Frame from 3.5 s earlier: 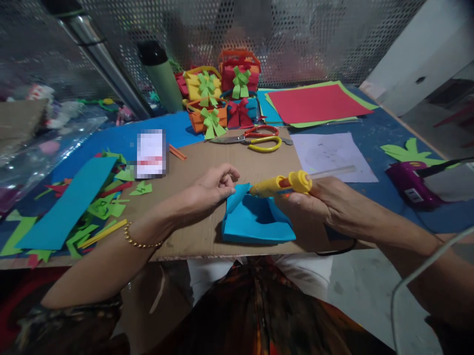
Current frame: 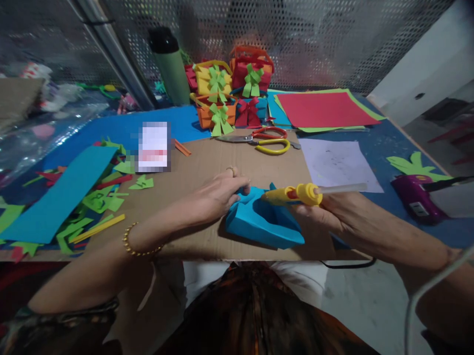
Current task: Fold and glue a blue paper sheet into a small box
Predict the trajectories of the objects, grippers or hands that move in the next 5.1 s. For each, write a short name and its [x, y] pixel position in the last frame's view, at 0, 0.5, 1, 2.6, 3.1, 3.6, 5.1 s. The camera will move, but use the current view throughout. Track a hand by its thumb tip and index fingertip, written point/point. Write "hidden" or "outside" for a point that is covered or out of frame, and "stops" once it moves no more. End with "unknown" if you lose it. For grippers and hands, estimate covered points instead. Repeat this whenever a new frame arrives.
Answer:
folded blue paper box: [261, 218] [262, 218] [261, 218] [266, 226] [267, 228] [267, 229] [267, 224]
yellow hot glue gun: hidden hidden [309, 188] hidden [293, 176] [290, 177] [376, 173]
left hand: [236, 197]/[244, 199] [237, 197]/[245, 199] [238, 197]/[245, 198] [244, 215]/[256, 207] [242, 212]/[252, 211] [247, 207]/[253, 212] [255, 204]/[256, 210]

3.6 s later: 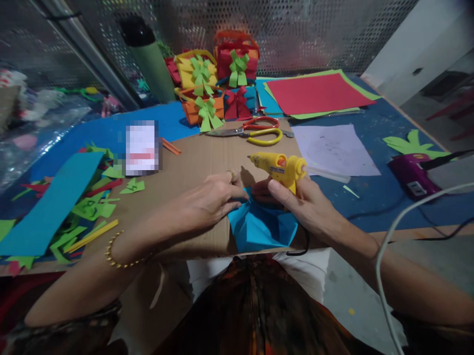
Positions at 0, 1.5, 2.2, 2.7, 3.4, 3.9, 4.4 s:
folded blue paper box: [261, 223] [263, 217] [265, 243] [273, 236] [264, 209] [268, 201] [264, 201]
yellow hot glue gun: [281, 168] [370, 156] [333, 163] [345, 168] stops
left hand: [241, 202]/[248, 207] [249, 198]/[251, 205] [241, 196]/[239, 181] [256, 213]/[250, 214] [268, 181]/[247, 186] [268, 180]/[257, 182] [263, 175]/[252, 180]
right hand: [264, 182]/[259, 188] [337, 169]/[351, 166] [331, 176]/[346, 153] [284, 197]/[277, 189] [260, 181]/[272, 179] [264, 175]/[278, 179] [271, 172]/[278, 178]

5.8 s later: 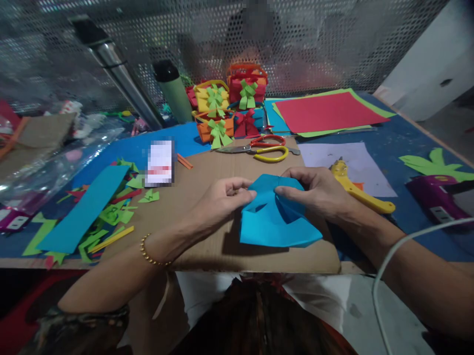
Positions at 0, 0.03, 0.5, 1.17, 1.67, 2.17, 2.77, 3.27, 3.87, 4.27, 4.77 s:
folded blue paper box: [276, 214] [276, 214] [280, 217] [277, 215] [271, 210] [264, 206] [263, 208] [266, 204] [264, 216] [265, 210] [265, 209]
left hand: [265, 198]/[262, 196] [265, 196]/[261, 196] [261, 194]/[253, 204] [252, 190]/[255, 196] [249, 187]/[255, 188] [254, 184]/[252, 185] [253, 186]/[257, 184] [251, 182]/[256, 172] [255, 185]/[256, 181] [253, 183]/[248, 172] [246, 185]/[249, 178]
right hand: [274, 190]/[282, 194] [274, 190]/[282, 194] [270, 196]/[280, 198] [263, 190]/[269, 197] [264, 192]/[278, 197] [282, 163]/[286, 181] [272, 185]/[279, 189] [277, 184]/[273, 175] [274, 187]/[268, 176] stops

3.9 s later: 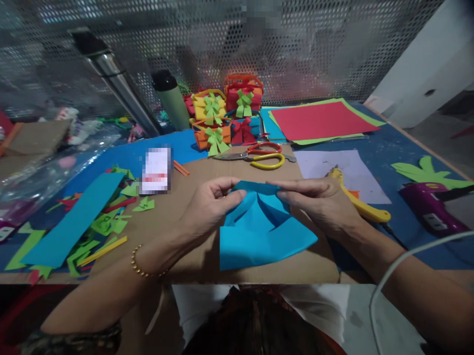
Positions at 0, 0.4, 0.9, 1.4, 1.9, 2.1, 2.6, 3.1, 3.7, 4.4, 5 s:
folded blue paper box: [261, 227] [262, 220] [263, 219] [265, 222] [261, 221] [256, 224] [260, 233] [263, 237] [264, 240] [268, 231] [264, 234]
left hand: [253, 195]/[253, 190] [250, 192]/[245, 181] [243, 194]/[247, 187] [245, 193]/[250, 193] [256, 194]/[251, 184] [252, 194]/[250, 177] [252, 195]/[255, 183] [254, 198]/[258, 187] [253, 200]/[259, 186] [247, 195]/[251, 189] [244, 200]/[245, 195]
right hand: [271, 197]/[265, 185] [272, 198]/[265, 186] [272, 196]/[266, 186] [275, 198]/[263, 195] [277, 198]/[261, 197] [278, 197]/[261, 181] [268, 194]/[274, 209] [270, 192]/[287, 209] [264, 202]/[269, 210] [268, 196]/[275, 205] [265, 199]/[273, 207]

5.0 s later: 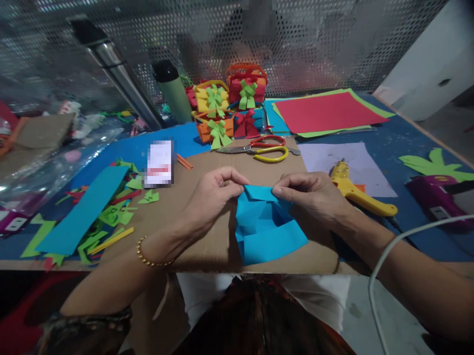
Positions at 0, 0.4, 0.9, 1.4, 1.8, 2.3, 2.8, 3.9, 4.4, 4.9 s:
folded blue paper box: [267, 225] [267, 227] [267, 226] [267, 238] [263, 222] [264, 224] [259, 215] [240, 212] stops
left hand: [247, 191]/[247, 187] [256, 183]/[251, 183] [254, 180]/[257, 179] [263, 198]/[253, 210] [256, 186]/[247, 199] [262, 189]/[256, 194] [257, 191]/[236, 203] [218, 211]/[238, 213] [216, 220]/[226, 218] [221, 219]/[220, 227]
right hand: [268, 190]/[276, 199] [266, 193]/[276, 202] [267, 193]/[275, 202] [261, 202]/[274, 212] [280, 173]/[288, 204] [271, 189]/[295, 206] [289, 178]/[286, 190] [246, 225]/[241, 211] [249, 226]/[248, 222] [243, 225]/[255, 231]

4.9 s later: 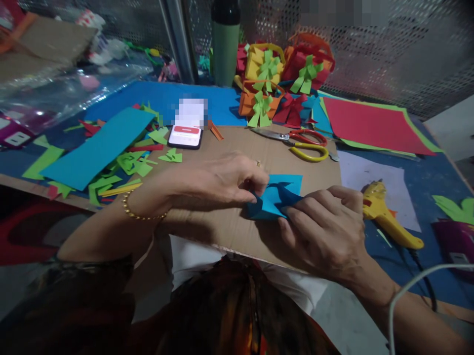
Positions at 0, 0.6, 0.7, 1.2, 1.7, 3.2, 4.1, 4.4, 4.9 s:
folded blue paper box: [274, 197] [275, 196] [274, 196] [273, 193] [276, 197] [277, 195] [279, 197] [281, 199] [270, 214]
left hand: [251, 200]/[250, 208] [259, 228]/[271, 214] [263, 222]/[262, 220] [263, 210]/[248, 221] [262, 215]/[247, 221] [262, 201]/[249, 204] [261, 203]/[247, 202] [264, 154]/[253, 165] [268, 187]/[264, 184]
right hand: [277, 213]/[285, 223] [272, 218]/[285, 232] [272, 218]/[280, 226] [308, 215]/[298, 196] [292, 216]/[296, 222] [299, 211]/[293, 212] [295, 211]/[297, 208] [329, 171]/[318, 190] [281, 186]/[282, 190]

